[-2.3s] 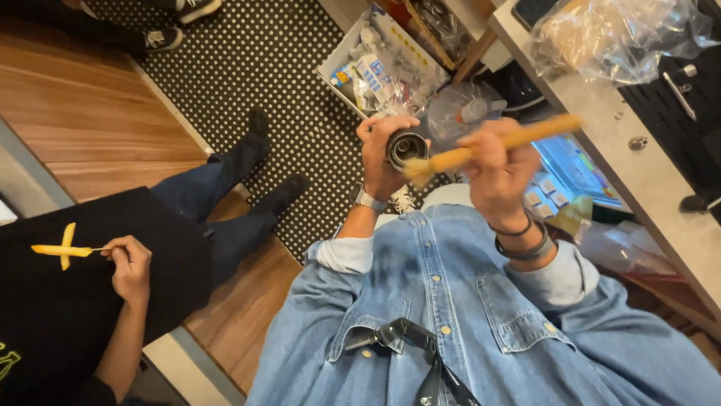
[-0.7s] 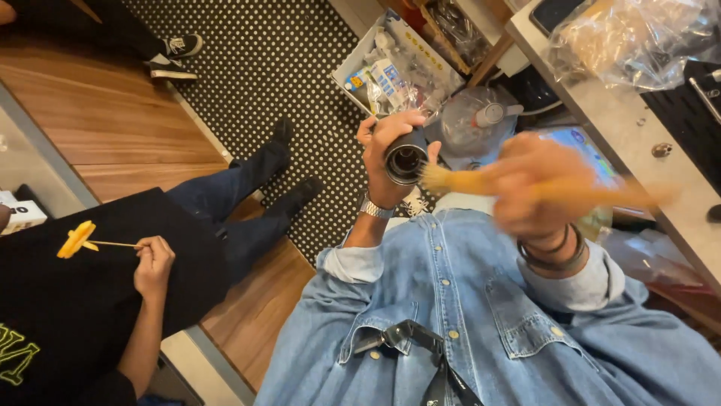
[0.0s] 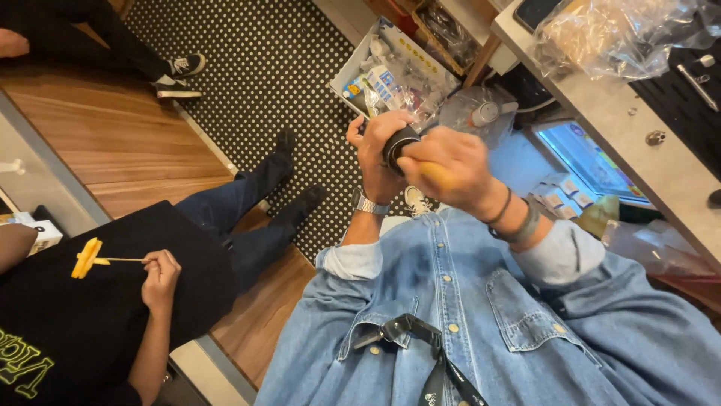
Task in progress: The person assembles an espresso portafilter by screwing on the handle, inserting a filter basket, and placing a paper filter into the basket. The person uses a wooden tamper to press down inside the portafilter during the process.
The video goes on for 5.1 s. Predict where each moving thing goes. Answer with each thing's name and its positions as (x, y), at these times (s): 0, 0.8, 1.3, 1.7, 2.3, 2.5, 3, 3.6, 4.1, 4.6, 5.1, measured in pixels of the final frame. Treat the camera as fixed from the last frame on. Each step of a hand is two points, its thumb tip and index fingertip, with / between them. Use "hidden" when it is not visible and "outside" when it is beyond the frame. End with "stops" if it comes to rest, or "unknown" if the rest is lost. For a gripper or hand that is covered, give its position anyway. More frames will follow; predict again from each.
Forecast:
wooden-handled brush: (434, 173) (442, 154) (454, 141) (636, 131) outside stops
black cylindrical grinder body: (400, 149) (378, 135) (390, 139) (466, 144) (598, 134) (605, 120) (604, 110) (639, 90) stops
metal grinder shaft: (697, 87) (697, 87) (697, 87) (697, 87) (697, 87) (697, 87) outside outside (693, 139) (562, 158) (481, 227)
crank handle with black lid and knob: outside outside outside outside outside outside outside outside outside (632, 197) (511, 210)
left hand: (431, 144)/(405, 125) (360, 114)/(387, 122) (375, 117)/(396, 124) (468, 116)/(476, 134) (603, 104)/(608, 130) (605, 94)/(613, 119) (597, 94)/(612, 115) (709, 154)/(711, 139) (686, 132)/(686, 133) (559, 165)/(562, 167) (479, 236)/(479, 227)
right hand: (411, 156)/(414, 156) (425, 149)/(425, 146) (430, 134)/(429, 142) (616, 137)/(618, 141) (716, 95)/outside (684, 111)/(710, 98) outside (717, 142)/(720, 131) outside (695, 92)/(686, 60) (517, 224)/(486, 203)

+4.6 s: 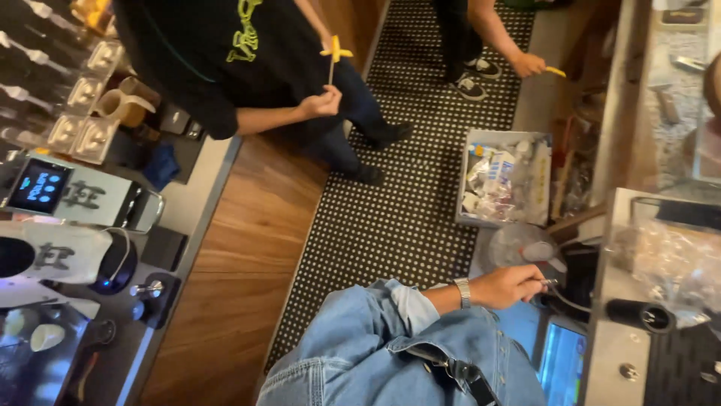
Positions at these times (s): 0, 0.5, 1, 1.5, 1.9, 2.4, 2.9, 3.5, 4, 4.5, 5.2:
black cylindrical grinder body: (639, 316) (639, 316) (639, 316) (639, 316) (639, 316) (639, 316) (616, 329) (606, 320) (617, 319) (625, 322) (656, 322)
metal grinder shaft: (545, 283) (456, 247) (456, 271) (540, 298) (602, 341) (654, 374) (692, 356) (663, 341) (665, 335) hidden hidden
crank handle with black lid and knob: (556, 383) (476, 285) (467, 286) (528, 309) (556, 367) outside (671, 378) (649, 361) (644, 341) (622, 329) (633, 326)
left hand: (538, 286)/(539, 291) (449, 251)/(455, 250) (451, 272)/(449, 275) (533, 296)/(525, 295) (597, 342)/(589, 335) (619, 323)/(644, 309) (615, 344)/(640, 320) (602, 334)/(634, 311) (610, 332)/(642, 311) (626, 337)/(648, 312) (675, 354)/(698, 308)
right hand: (672, 373)/(690, 349) (475, 280)/(473, 253) (474, 287)/(480, 261) (548, 319)/(561, 290) (587, 351)/(590, 325) (662, 391)/(677, 387) (687, 365)/outside (656, 349)/(687, 335) (650, 339)/(689, 319) (602, 325)/(686, 302) (688, 343)/(692, 337)

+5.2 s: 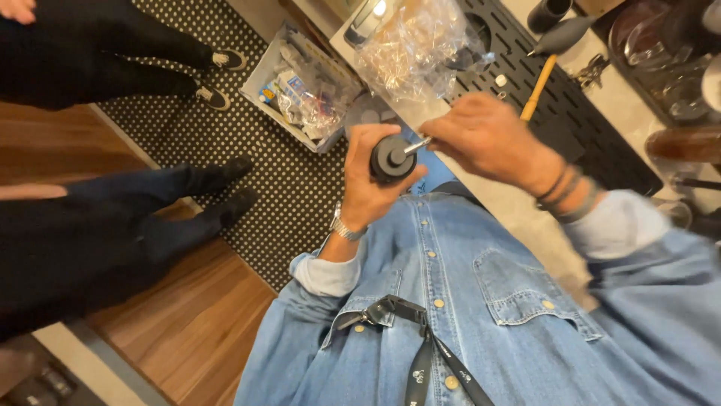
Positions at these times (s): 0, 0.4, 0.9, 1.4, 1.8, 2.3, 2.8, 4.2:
black cylindrical grinder body: (390, 164) (351, 178) (336, 164) (363, 154) (361, 148) (367, 155) (378, 156) (363, 146)
crank handle with black lid and knob: (415, 147) (371, 166) (337, 134) (369, 128) (371, 125) (373, 131) (363, 132) (380, 121)
left hand: (421, 167)/(394, 126) (396, 193)/(348, 146) (340, 168)/(321, 124) (318, 136)/(330, 114) (321, 129)/(343, 122) (319, 135)/(336, 125) (366, 144)/(343, 135) (331, 131)/(371, 116)
right hand: (425, 143)/(425, 134) (433, 158)/(424, 128) (520, 97)/(528, 97) (448, 128)/(453, 120) (449, 127)/(458, 121) (446, 118)/(457, 119) (417, 128)/(412, 142) (367, 155)/(370, 156)

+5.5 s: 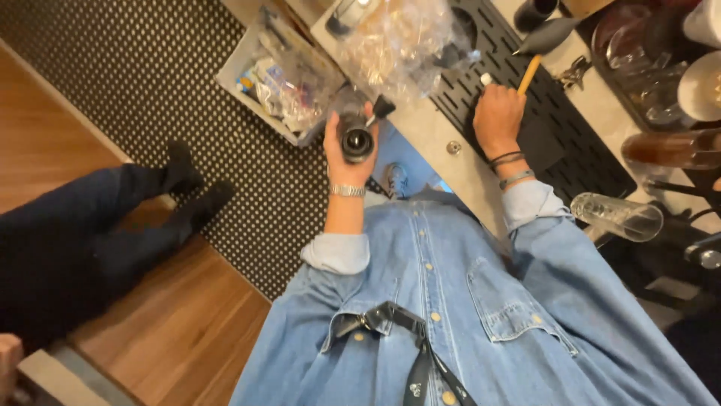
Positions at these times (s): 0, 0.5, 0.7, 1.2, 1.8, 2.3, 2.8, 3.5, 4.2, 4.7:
wooden-handled brush: (524, 86) (524, 86) (524, 86) (524, 86) (524, 86) (524, 86) (524, 86) (524, 86) (534, 89) (523, 133)
black cylindrical grinder body: (355, 136) (366, 140) (368, 144) (373, 144) (369, 133) (401, 138) (437, 98) (448, 88) stops
crank handle with black lid and knob: (375, 114) (387, 120) (390, 122) (399, 122) (390, 111) (423, 123) (434, 79) hidden hidden hidden
small metal cone burr: (453, 147) (453, 147) (453, 147) (453, 147) (453, 147) (453, 147) (453, 147) (453, 147) (453, 147) (420, 142)
left hand: (335, 109)/(356, 102) (345, 117)/(368, 113) (347, 117)/(370, 110) (358, 115)/(378, 112) (353, 118)/(367, 119) (380, 113)/(392, 121) (419, 72)/(396, 67) (429, 99)/(397, 71) (293, 35)/(298, 30) (453, 149)/(449, 135)
right hand: (488, 92)/(489, 97) (486, 87)/(489, 86) (472, 86)/(474, 85) (375, 150)/(375, 152) (477, 133)/(477, 126) (456, 138)/(453, 129) (439, 113)/(448, 85) (490, 84)/(500, 63) (531, 82)/(539, 93) (511, 134)/(506, 139)

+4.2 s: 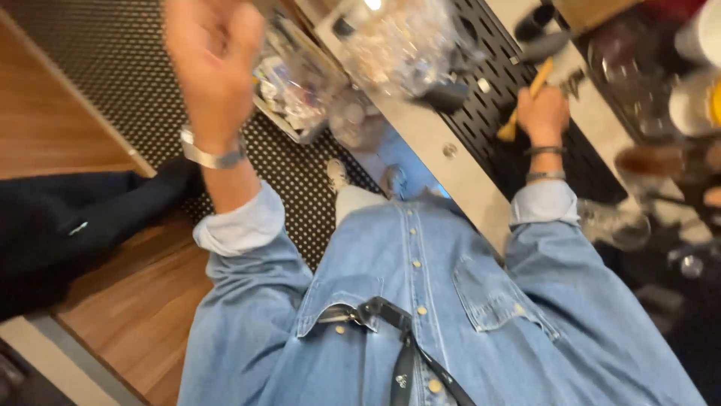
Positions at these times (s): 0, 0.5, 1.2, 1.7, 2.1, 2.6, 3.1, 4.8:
wooden-handled brush: (527, 99) (518, 139) (436, 125) (208, 188) (147, 226) (181, 208) (226, 194) (347, 154)
small metal cone burr: (449, 150) (416, 145) (366, 139) (279, 178) (265, 193) (267, 188) (278, 190) (357, 143)
left hand: (290, 37)/(294, 32) (449, 156)/(445, 142) (374, 151)/(360, 131) (272, 185)/(260, 176) (256, 199)/(242, 186) (259, 199)/(252, 183) (272, 196)/(271, 182) (357, 144)/(363, 137)
right hand: (526, 93)/(534, 105) (505, 142)/(500, 147) (448, 106)/(441, 111) (283, 162)/(290, 161) (246, 188)/(259, 186) (270, 191)/(290, 183) (296, 165)/(301, 162) unknown

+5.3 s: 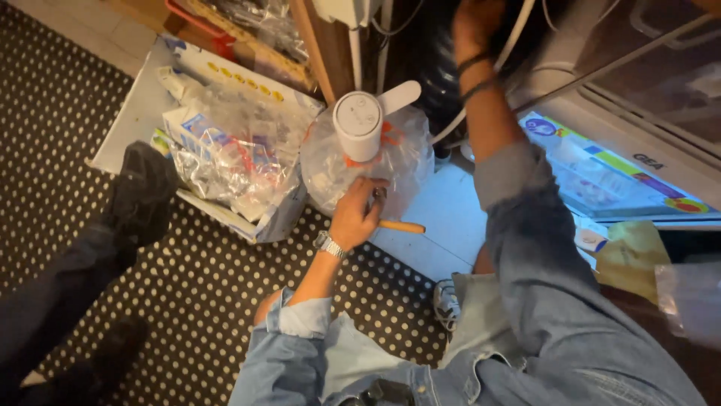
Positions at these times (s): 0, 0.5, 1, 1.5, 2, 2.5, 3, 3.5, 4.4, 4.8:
wooden-handled brush: (391, 226) (391, 228) outside hidden hidden hidden hidden hidden hidden hidden
small metal cone burr: (377, 194) (376, 202) (299, 235) hidden hidden hidden hidden hidden hidden hidden
left hand: (376, 204)/(386, 187) (380, 210)/(390, 198) (297, 308)/(227, 218) unknown

